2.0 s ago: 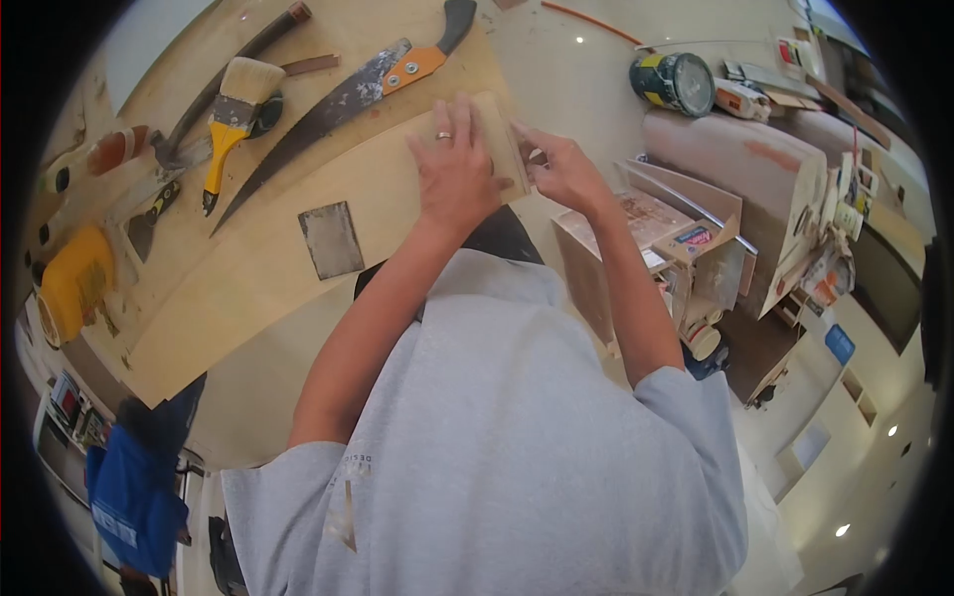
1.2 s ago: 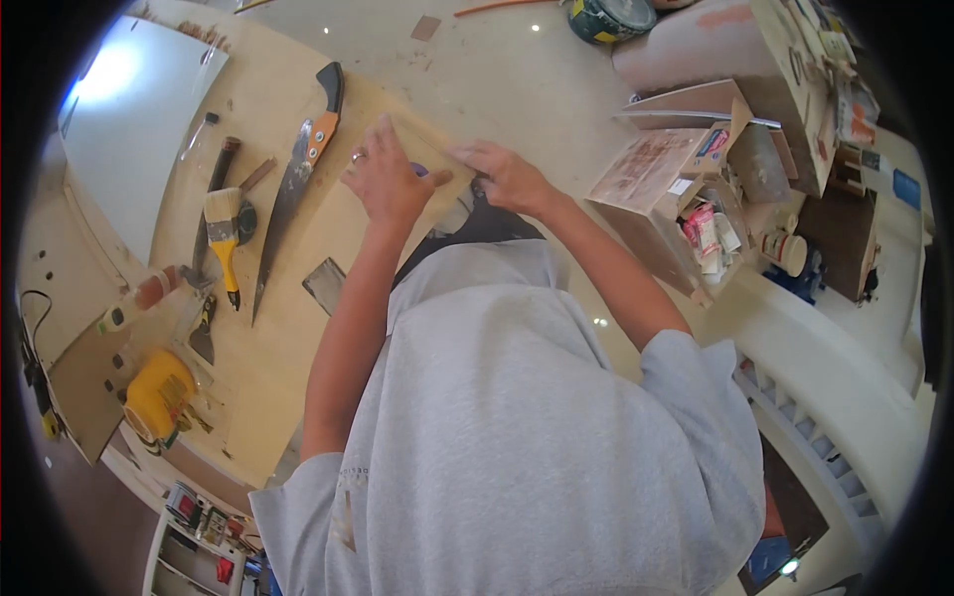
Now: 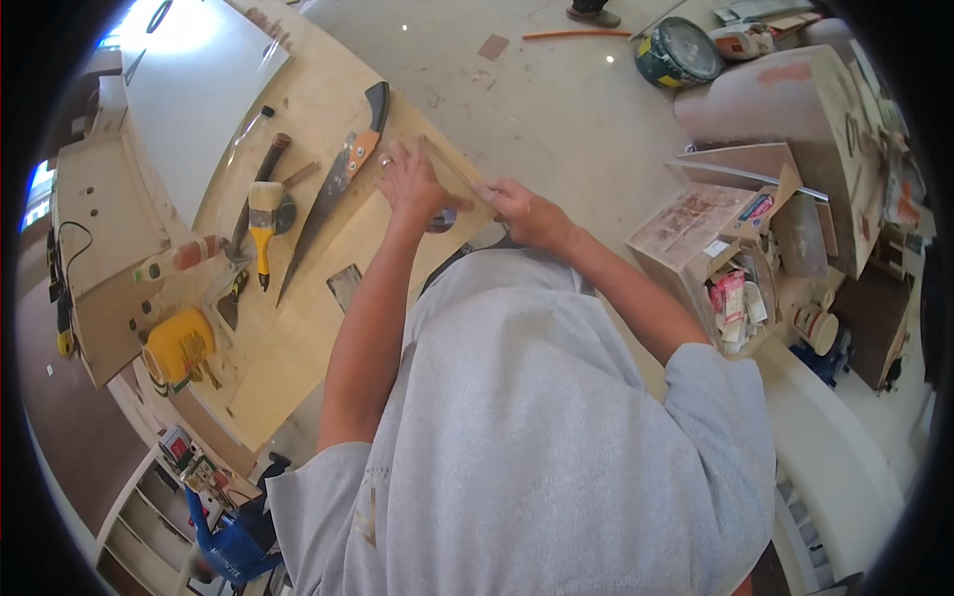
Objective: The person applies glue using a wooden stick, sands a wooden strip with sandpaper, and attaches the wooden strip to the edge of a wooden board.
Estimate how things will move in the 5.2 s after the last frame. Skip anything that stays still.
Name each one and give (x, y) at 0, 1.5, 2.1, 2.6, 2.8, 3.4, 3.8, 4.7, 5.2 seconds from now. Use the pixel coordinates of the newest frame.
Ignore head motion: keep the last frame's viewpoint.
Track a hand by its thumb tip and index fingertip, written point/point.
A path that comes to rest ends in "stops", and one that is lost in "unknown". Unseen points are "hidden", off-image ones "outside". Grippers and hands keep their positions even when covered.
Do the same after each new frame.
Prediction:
left hand: (464, 211)/(416, 138) (464, 206)/(424, 151) (463, 206)/(424, 151) (460, 207)/(424, 155) (458, 204)/(424, 152) (458, 203)/(425, 150) (459, 206)/(427, 154) (465, 207)/(434, 168) (471, 209)/(450, 158)
right hand: (507, 219)/(475, 187) (501, 215)/(476, 185) (492, 183)/(462, 154) (474, 174)/(447, 154) (466, 174)/(448, 161) (467, 170)/(451, 164) (481, 177)/(459, 159) (482, 189)/(475, 179) (493, 191)/(478, 167)

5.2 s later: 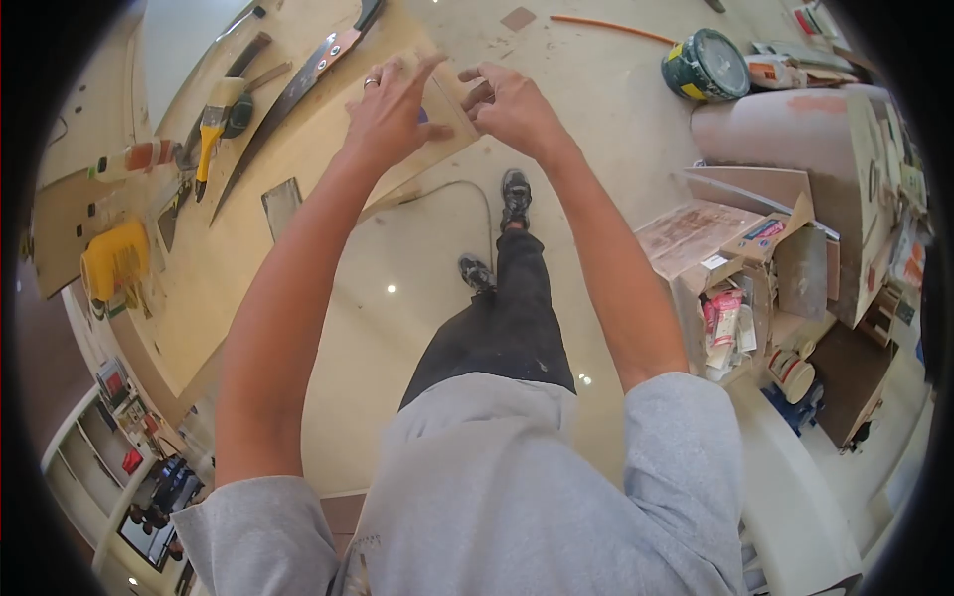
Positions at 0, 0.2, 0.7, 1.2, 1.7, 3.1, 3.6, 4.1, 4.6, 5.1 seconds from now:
thin wooden strip: (453, 92) (452, 97) (457, 110) (460, 112) (455, 106) (453, 110) (453, 104) (453, 103) (450, 102) (453, 94)
left hand: (446, 129)/(435, 64) (440, 130)/(446, 77) (444, 130)/(453, 82) (445, 130)/(453, 82) (448, 131)/(452, 81) (438, 126)/(449, 84) (435, 125)/(446, 82) (442, 130)/(451, 83) (458, 100)/(446, 74) (464, 97)/(464, 76)
right hand: (478, 108)/(465, 82) (484, 114)/(474, 86) (479, 157)/(480, 149) (477, 143)/(469, 146) (467, 144)/(460, 153) (471, 138)/(460, 156) (470, 143)/(460, 156) (477, 151)/(472, 168) (505, 125)/(508, 131) (468, 113)/(481, 116)

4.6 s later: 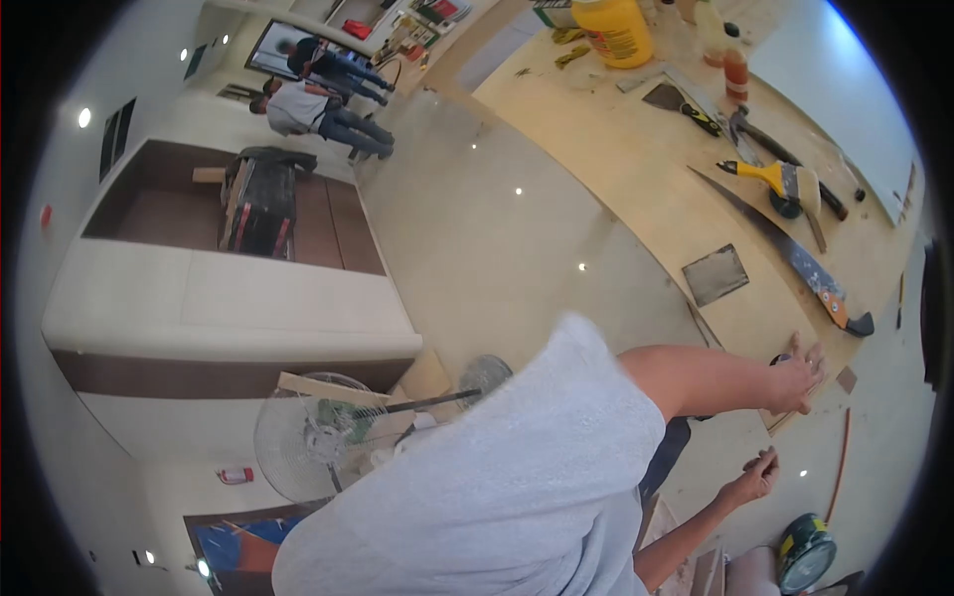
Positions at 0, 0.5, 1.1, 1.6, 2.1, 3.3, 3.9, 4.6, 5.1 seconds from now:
left hand: (792, 413)/(809, 396) (792, 411)/(806, 406) (786, 413)/(803, 405) (772, 408)/(798, 407) stops
right hand: (772, 446)/(767, 444) (782, 422)/(779, 428) (790, 422)/(784, 430) (812, 393)/(803, 402) stops

